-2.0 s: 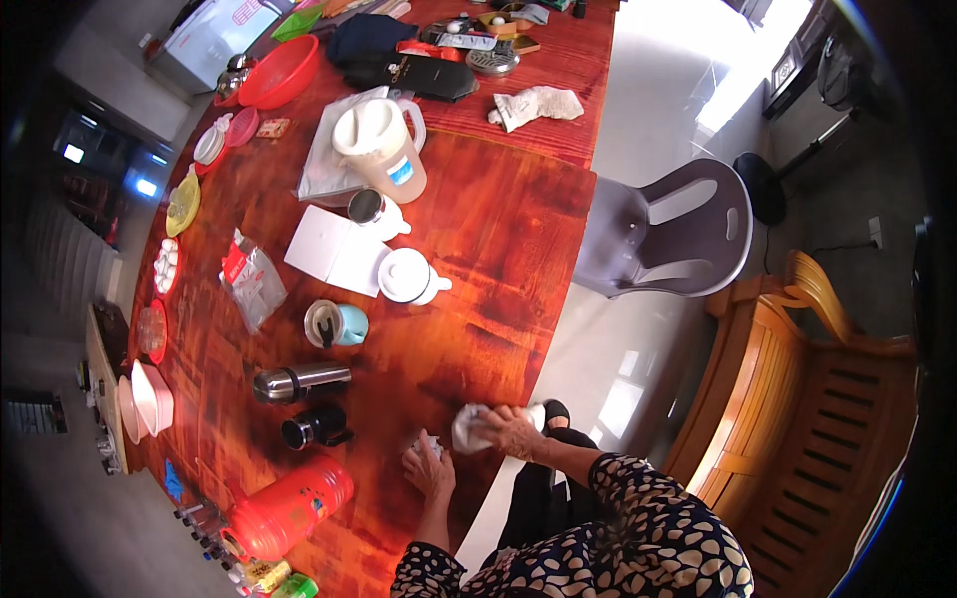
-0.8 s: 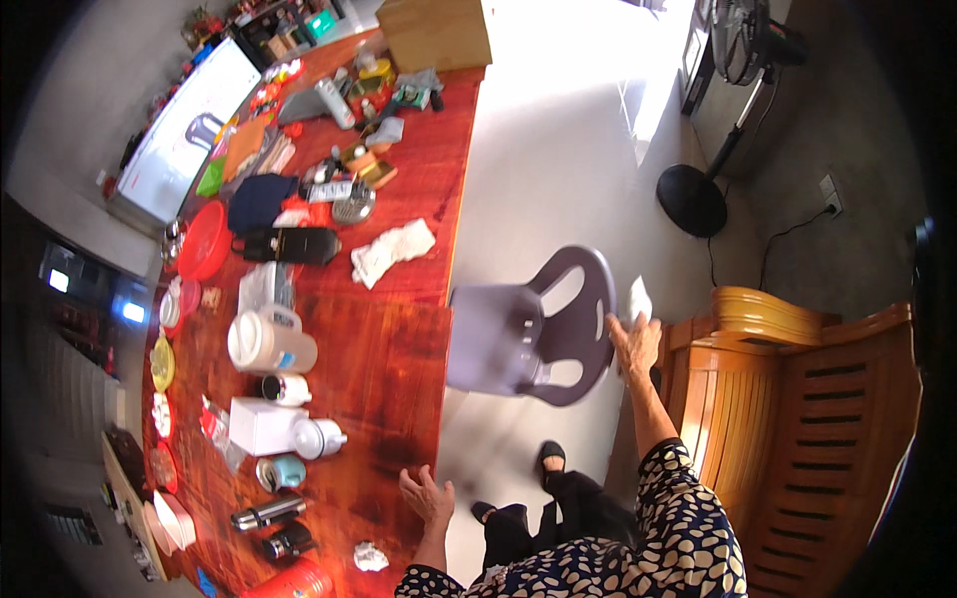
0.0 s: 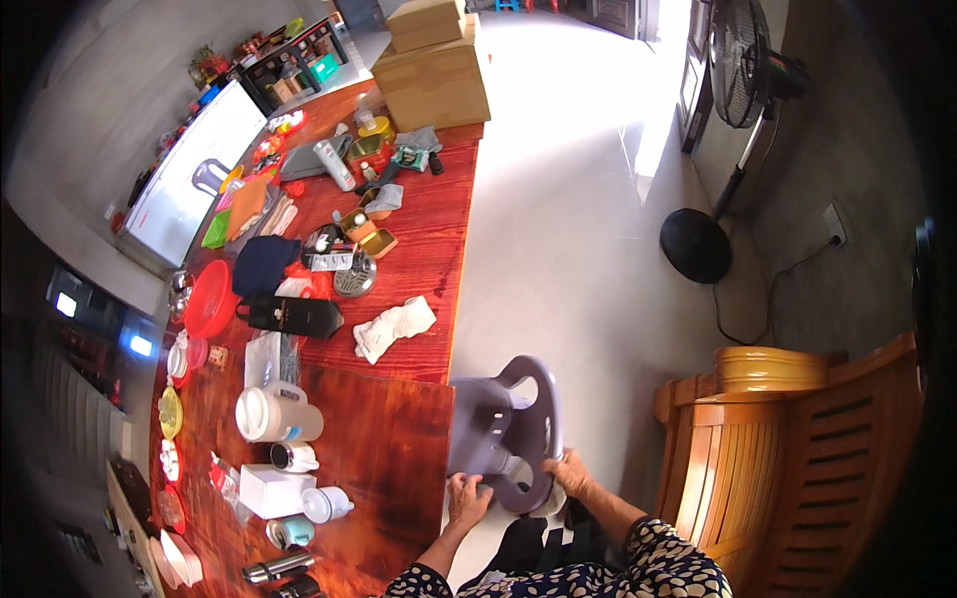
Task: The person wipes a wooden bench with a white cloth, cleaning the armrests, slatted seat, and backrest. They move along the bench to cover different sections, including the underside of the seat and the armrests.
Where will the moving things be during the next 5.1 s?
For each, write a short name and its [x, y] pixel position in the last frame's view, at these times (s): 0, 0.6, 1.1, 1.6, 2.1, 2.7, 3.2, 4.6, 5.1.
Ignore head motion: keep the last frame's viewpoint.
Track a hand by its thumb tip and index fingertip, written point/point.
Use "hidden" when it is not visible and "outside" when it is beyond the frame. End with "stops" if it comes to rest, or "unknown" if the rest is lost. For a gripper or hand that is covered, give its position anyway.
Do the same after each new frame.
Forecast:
white cleaning cloth: [555, 490] [589, 432] [726, 370] [728, 369] [767, 357] [764, 358] [816, 372] [793, 371] [775, 363]
purple-gray plastic chair: [505, 434] [511, 415] [551, 398] [551, 398] hidden hidden hidden hidden hidden
left hand: [491, 491]/[480, 477] [558, 426]/[535, 392] [516, 440]/[523, 396] [553, 406]/[530, 411] [593, 304]/[588, 301] [723, 388]/[729, 347] [716, 394]/[725, 349] [717, 395]/[726, 350] [723, 387]/[728, 351]
right hand: [544, 467]/[542, 464] [587, 437]/[579, 433] [715, 382]/[722, 364] [715, 384]/[725, 364] [758, 373]/[767, 358] [753, 366]/[763, 352] [807, 378]/[817, 367] [800, 373]/[812, 378] [768, 358]/[779, 360]

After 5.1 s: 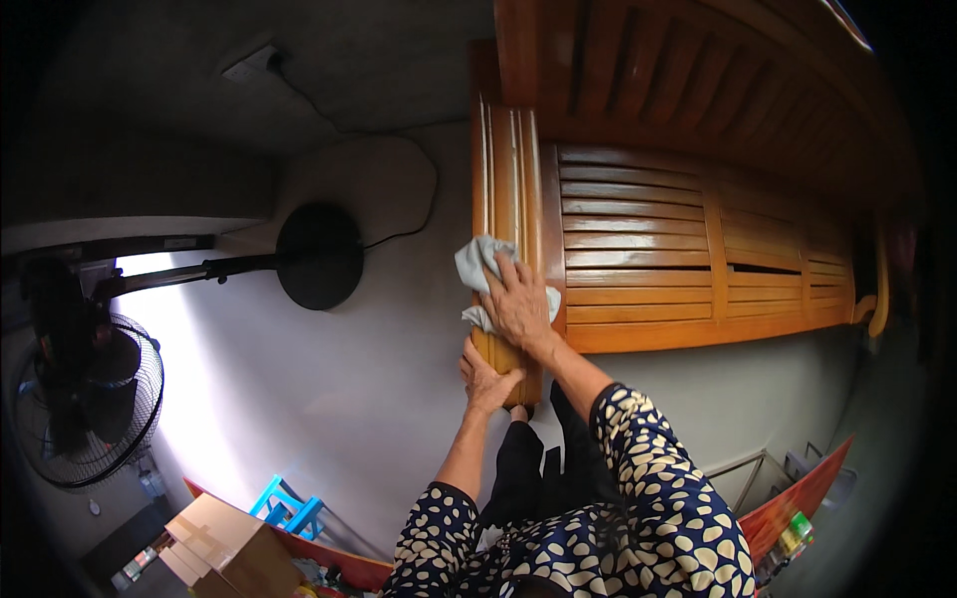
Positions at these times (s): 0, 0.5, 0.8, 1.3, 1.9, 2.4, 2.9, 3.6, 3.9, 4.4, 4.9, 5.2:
white cleaning cloth: [492, 275] [521, 268] [521, 228] [491, 328] [555, 393] [503, 319] [501, 226] [481, 131] [472, 79] [491, 169] [506, 347] [511, 285]
left hand: [524, 371]/[470, 340] [511, 373]/[464, 356] [512, 377]/[467, 359] [434, 372]/[453, 366] [442, 405]/[446, 403] [457, 377]/[452, 374] [477, 320]/[465, 316] [486, 323]/[475, 326] [485, 325]/[473, 326] [479, 318]/[468, 319] [426, 306]/[462, 300] [464, 313]/[468, 303]
right hand: [485, 295]/[487, 266] [519, 292]/[529, 260] [523, 221]/[537, 191] [482, 355]/[472, 333] [563, 368]/[566, 359] [507, 356]/[501, 334] [500, 257]/[498, 228] [465, 142]/[463, 113] [463, 70]/[464, 50] [475, 185]/[473, 165] [495, 376]/[489, 357] [503, 312]/[516, 283]

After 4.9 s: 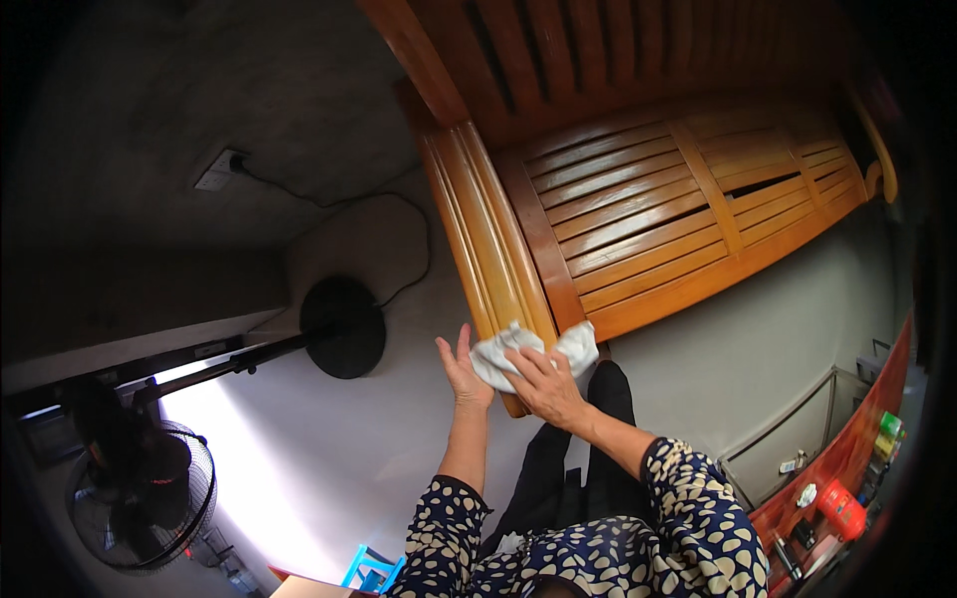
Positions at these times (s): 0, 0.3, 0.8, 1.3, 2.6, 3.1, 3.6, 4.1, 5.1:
white cleaning cloth: [523, 353] [507, 292] [552, 353] [521, 298] [515, 301] [553, 392] [510, 289] [471, 184] [453, 155]
left hand: [435, 338]/[472, 322] [473, 332]/[479, 323] [481, 323]/[469, 320] [481, 277]/[443, 262] [428, 287]/[438, 278] [496, 300]/[447, 289] [494, 293]/[452, 296] [506, 313]/[455, 302] [510, 316]/[463, 310]
right hand: [521, 385]/[509, 367] [510, 320]/[511, 287] [561, 366]/[559, 350] [524, 323]/[529, 288] [490, 336]/[479, 316] [562, 416]/[548, 404] [509, 317]/[506, 286] [470, 200]/[457, 175] [409, 155]/[402, 136]

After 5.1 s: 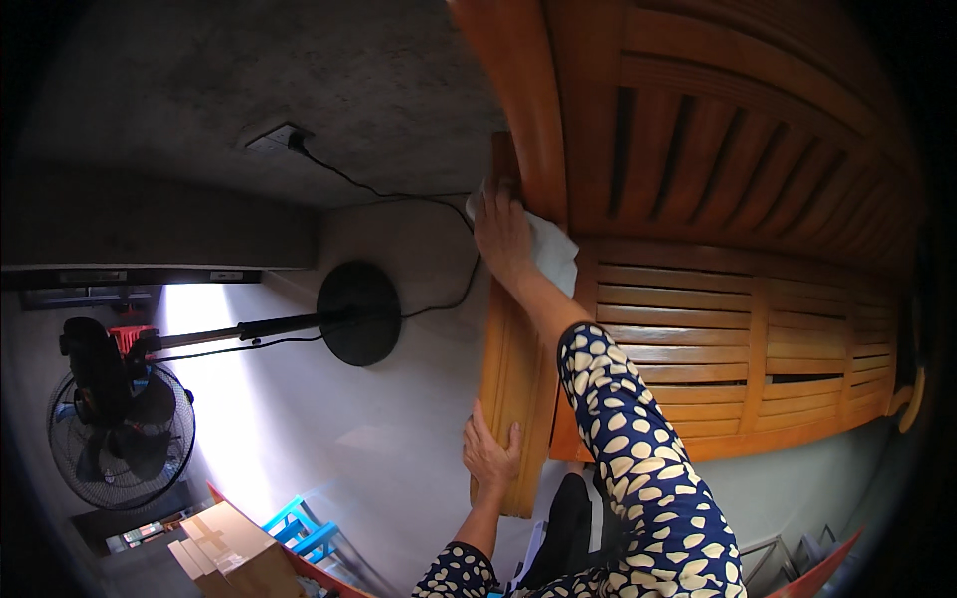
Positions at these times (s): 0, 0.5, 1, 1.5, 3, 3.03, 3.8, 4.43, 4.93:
white cleaning cloth: [534, 239] [515, 205] [539, 261] [534, 284] [610, 388] [615, 388] [627, 429] [704, 416] [610, 422]
left hand: [515, 425]/[475, 402] [520, 426]/[480, 402] [514, 424]/[474, 400] [510, 421]/[471, 398] [490, 419]/[458, 395] [490, 418]/[458, 393] [505, 409]/[481, 376] [483, 409]/[468, 379] [503, 415]/[494, 386]
right hand: [487, 217]/[488, 192] [494, 201]/[500, 167] [541, 260]/[540, 236] [524, 306]/[530, 276] [597, 394]/[608, 373] [602, 394]/[614, 374] [614, 437]/[626, 418] [692, 426]/[708, 415] [597, 429]/[611, 413]

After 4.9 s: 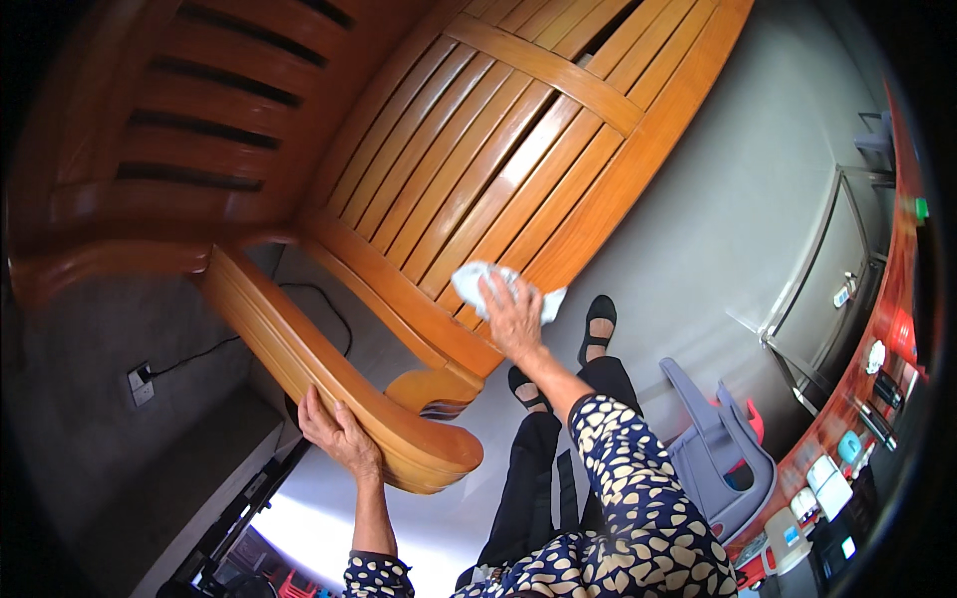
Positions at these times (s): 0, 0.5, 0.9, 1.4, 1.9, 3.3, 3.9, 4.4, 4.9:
white cleaning cloth: [496, 289] [493, 221] [486, 301] [423, 275] [481, 352] [431, 308] [381, 214] [451, 107] [343, 262]
left hand: [336, 402]/[312, 389] [345, 405]/[317, 389] [357, 405]/[320, 390] [361, 405]/[320, 389] unknown
right hand: [497, 306]/[484, 282] [497, 237]/[487, 213] [495, 316]/[477, 295] [413, 286]/[402, 269] [478, 367]/[461, 356] [440, 327]/[421, 316] [389, 218]/[371, 206] [447, 116]/[444, 93] [344, 267]/[327, 261]

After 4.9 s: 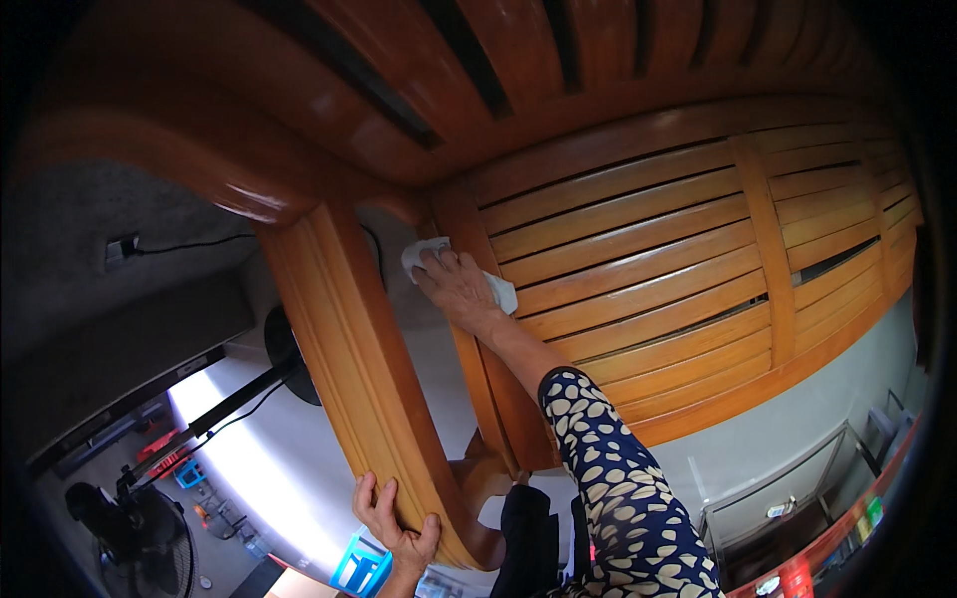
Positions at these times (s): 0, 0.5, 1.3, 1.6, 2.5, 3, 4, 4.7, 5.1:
white cleaning cloth: [446, 269] [565, 180] [592, 229] [583, 275] [605, 266] [465, 238] [602, 351] [773, 275] [733, 355]
left hand: [434, 512]/[387, 481] [424, 519]/[376, 485] [412, 509]/[366, 475] [410, 506]/[364, 471] [426, 506]/[377, 475] [437, 514]/[384, 482] [407, 487]/[379, 460] [555, 459]/[535, 420] [668, 413]/[659, 335]
right hand: [444, 277]/[426, 256] [563, 176]/[560, 148] [593, 235]/[593, 198] [587, 296]/[586, 266] [590, 288]/[607, 258] [458, 267]/[447, 241] [593, 370]/[591, 348] [763, 297]/[772, 275] [725, 371]/[728, 356]

